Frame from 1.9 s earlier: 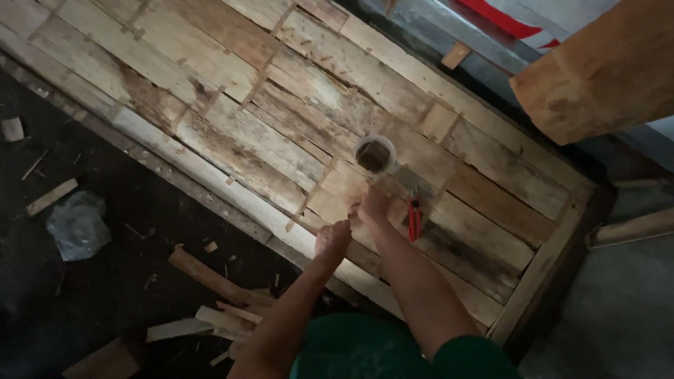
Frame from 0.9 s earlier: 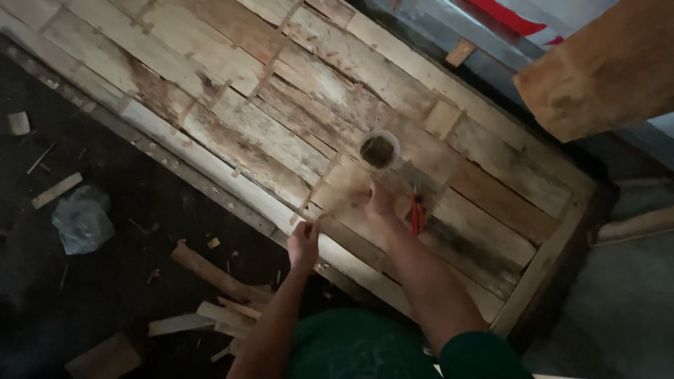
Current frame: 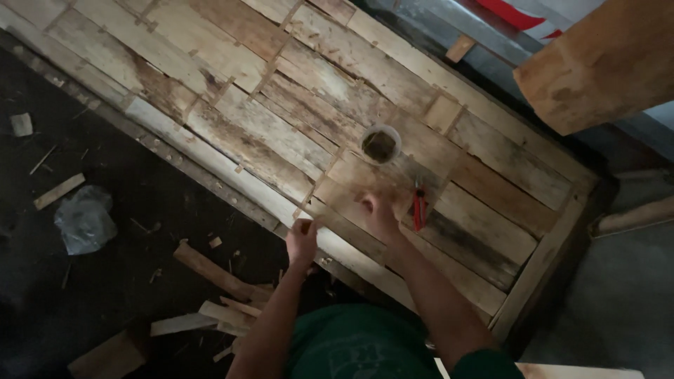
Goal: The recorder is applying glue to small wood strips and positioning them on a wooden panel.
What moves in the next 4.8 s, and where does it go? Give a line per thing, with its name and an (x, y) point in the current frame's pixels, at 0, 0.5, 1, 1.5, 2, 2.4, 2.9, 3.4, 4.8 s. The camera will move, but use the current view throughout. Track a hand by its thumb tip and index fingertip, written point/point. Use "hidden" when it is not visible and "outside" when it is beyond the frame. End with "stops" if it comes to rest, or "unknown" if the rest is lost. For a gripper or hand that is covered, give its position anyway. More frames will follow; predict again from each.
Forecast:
small thin brown strip: (335, 212) (341, 221) (339, 219) (340, 223) (341, 222) (340, 224) (345, 221) (345, 222) (334, 223)
left hand: (315, 222)/(312, 224) (339, 221)/(331, 232) (336, 227)/(330, 236) (334, 229)/(331, 239) (337, 229)/(331, 233) (335, 230)/(332, 233) (336, 233)/(338, 234) (347, 241)/(345, 235) (324, 227)/(321, 228)
right hand: (359, 203)/(362, 201) (345, 221)/(349, 218) (342, 216)/(348, 213) (347, 217)/(353, 216) (341, 218)/(355, 205) (339, 219)/(353, 204) (344, 220)/(353, 212) (338, 218)/(357, 201) (343, 217)/(354, 204)

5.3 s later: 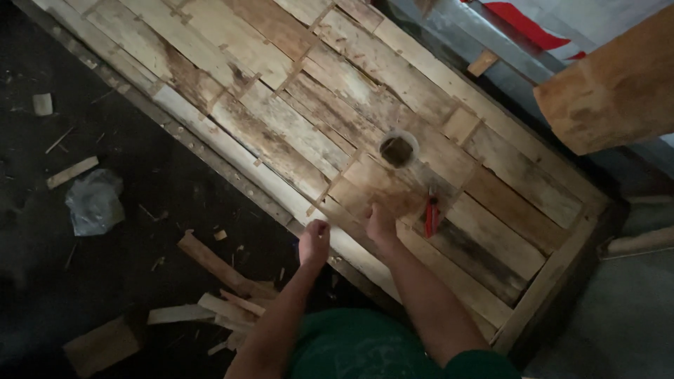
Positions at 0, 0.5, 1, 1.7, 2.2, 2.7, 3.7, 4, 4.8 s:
small thin brown strip: (345, 223) (349, 230) (351, 234) (347, 234) (350, 232) (350, 232) (351, 218) (364, 200) (406, 142)
left hand: (327, 229)/(326, 228) (336, 244)/(337, 239) (337, 242)/(341, 233) (335, 240)/(337, 236) (337, 240)/(337, 237) (338, 242)/(340, 237) (346, 220)/(343, 218) (361, 203)/(359, 198) (402, 141)/(400, 137)
right hand: (363, 215)/(370, 215) (361, 235)/(364, 231) (356, 243)/(364, 239) (355, 246)/(360, 243) (358, 251)/(366, 244) (358, 260)/(366, 250) (352, 226)/(361, 217) (366, 202)/(368, 202) (413, 140)/(415, 138)

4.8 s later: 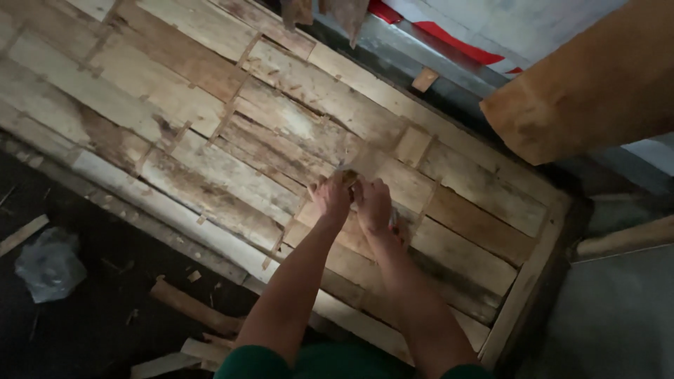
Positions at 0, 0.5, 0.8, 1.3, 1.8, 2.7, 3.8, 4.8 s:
small thin brown strip: (352, 185) (357, 177) (357, 175) (356, 176) (357, 177) (318, 226) (312, 294) (304, 289)
left hand: (348, 183)/(346, 179) (348, 179)/(346, 171) (349, 177)/(347, 173) (348, 179)/(345, 170) (348, 176)/(347, 173) (313, 232)/(310, 224) (302, 281)/(296, 281) (305, 292)/(295, 284)
right hand: (358, 186)/(360, 182) (354, 176)/(369, 167) (355, 174)/(364, 173) (352, 176)/(363, 175) (353, 174)/(365, 176) (321, 227)/(326, 222) (322, 294)/(327, 292) (307, 291)/(313, 288)

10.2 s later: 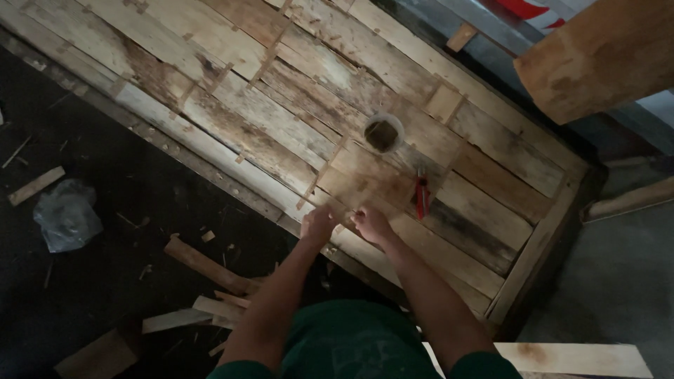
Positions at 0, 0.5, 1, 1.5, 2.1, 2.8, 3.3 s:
left hand: (338, 217)/(332, 215) (335, 212)/(330, 215) (333, 212)/(329, 214) (336, 212)/(329, 214) (339, 224)/(320, 199) (341, 224)/(321, 198) (340, 219)/(317, 194)
right hand: (351, 216)/(358, 220) (342, 223)/(360, 220) (342, 219)/(360, 221) (340, 221)/(361, 220) (336, 227)/(345, 221) (338, 229)/(356, 211) (340, 211)/(348, 205)

